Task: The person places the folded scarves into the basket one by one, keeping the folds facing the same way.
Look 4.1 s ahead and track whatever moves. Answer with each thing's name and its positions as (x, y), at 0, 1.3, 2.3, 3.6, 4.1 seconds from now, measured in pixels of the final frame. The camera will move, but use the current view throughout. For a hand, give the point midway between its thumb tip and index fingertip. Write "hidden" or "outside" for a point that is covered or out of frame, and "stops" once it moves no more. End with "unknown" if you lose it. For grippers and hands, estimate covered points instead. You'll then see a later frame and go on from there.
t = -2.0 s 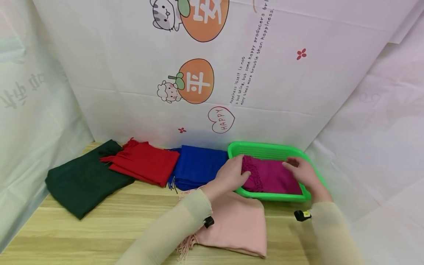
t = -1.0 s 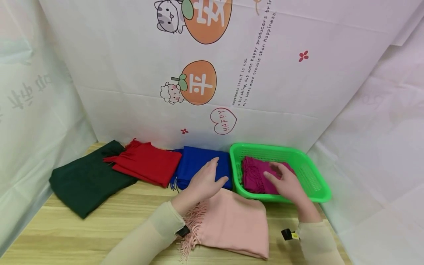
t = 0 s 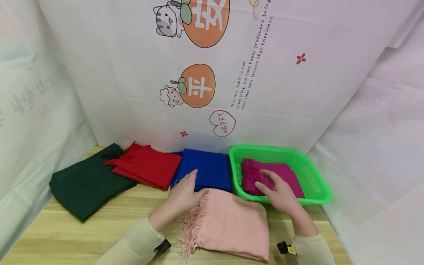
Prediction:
left hand: (206, 178) (198, 181) (196, 188) (196, 198) (201, 205)
right hand: (262, 176) (263, 180) (260, 195) (261, 214) (264, 211)

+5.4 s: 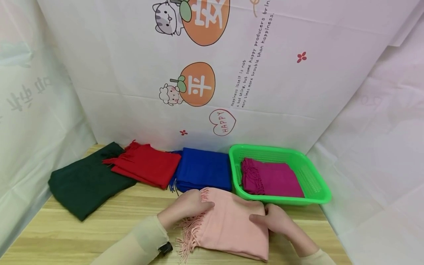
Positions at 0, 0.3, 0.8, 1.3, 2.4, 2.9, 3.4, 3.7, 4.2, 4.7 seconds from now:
light pink fringed scarf: (231, 224) (231, 224) (231, 224) (230, 225) (217, 226) (207, 225) (198, 225) (193, 225) (188, 223) (193, 216)
left hand: (210, 206) (211, 206) (218, 207) (218, 209) (203, 211) (195, 208) (185, 208) (181, 207) (177, 204) (177, 198)
right hand: (259, 215) (258, 214) (257, 212) (255, 216) (245, 216) (236, 214) (227, 213) (222, 211) (217, 207) (222, 201)

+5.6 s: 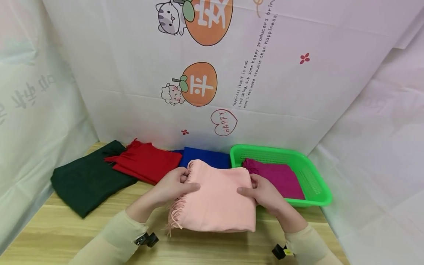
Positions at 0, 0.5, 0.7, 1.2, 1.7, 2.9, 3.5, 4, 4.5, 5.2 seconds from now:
light pink fringed scarf: (217, 198) (233, 191) (238, 187) (248, 184) (255, 181) (271, 175) (275, 175) (277, 175) (276, 177) (274, 179)
left hand: (200, 181) (213, 176) (219, 174) (230, 170) (236, 169) (251, 160) (256, 161) (258, 162) (258, 170) (257, 170)
right hand: (243, 186) (256, 176) (259, 174) (267, 169) (274, 165) (288, 161) (291, 161) (293, 162) (293, 167) (293, 170)

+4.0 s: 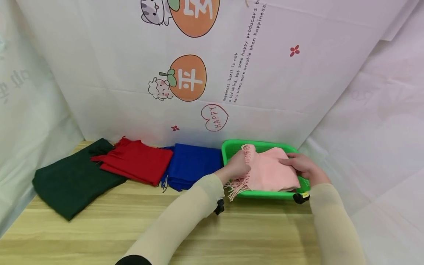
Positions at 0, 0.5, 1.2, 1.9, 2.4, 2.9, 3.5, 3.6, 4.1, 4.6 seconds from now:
left hand: (250, 158) (250, 166) (249, 165) (256, 177) (250, 164) (233, 161) (208, 159) (204, 159) (185, 159) (170, 163)
right hand: (285, 157) (285, 161) (285, 165) (283, 161) (279, 156) (269, 155) (255, 155) (253, 155) (237, 159) (223, 163)

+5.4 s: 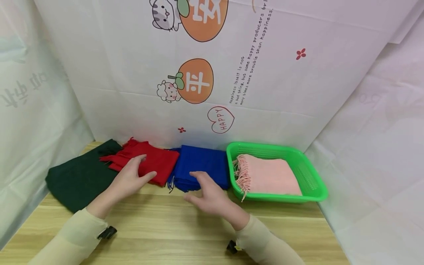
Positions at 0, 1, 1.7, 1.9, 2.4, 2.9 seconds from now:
left hand: (155, 164) (127, 155) (107, 151) (102, 152) (100, 155) (97, 159)
right hand: (190, 184) (153, 201) (137, 206) (133, 207) (128, 200) (123, 197)

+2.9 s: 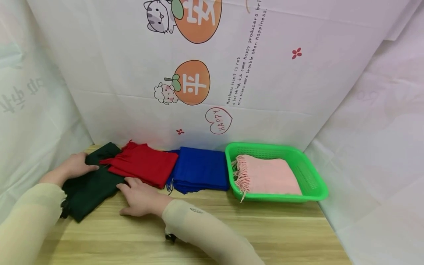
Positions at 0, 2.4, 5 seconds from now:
dark green folded scarf: (87, 183) (94, 200) (114, 218)
left hand: (95, 162) (108, 169) unknown
right hand: (121, 199) (115, 225) (160, 214)

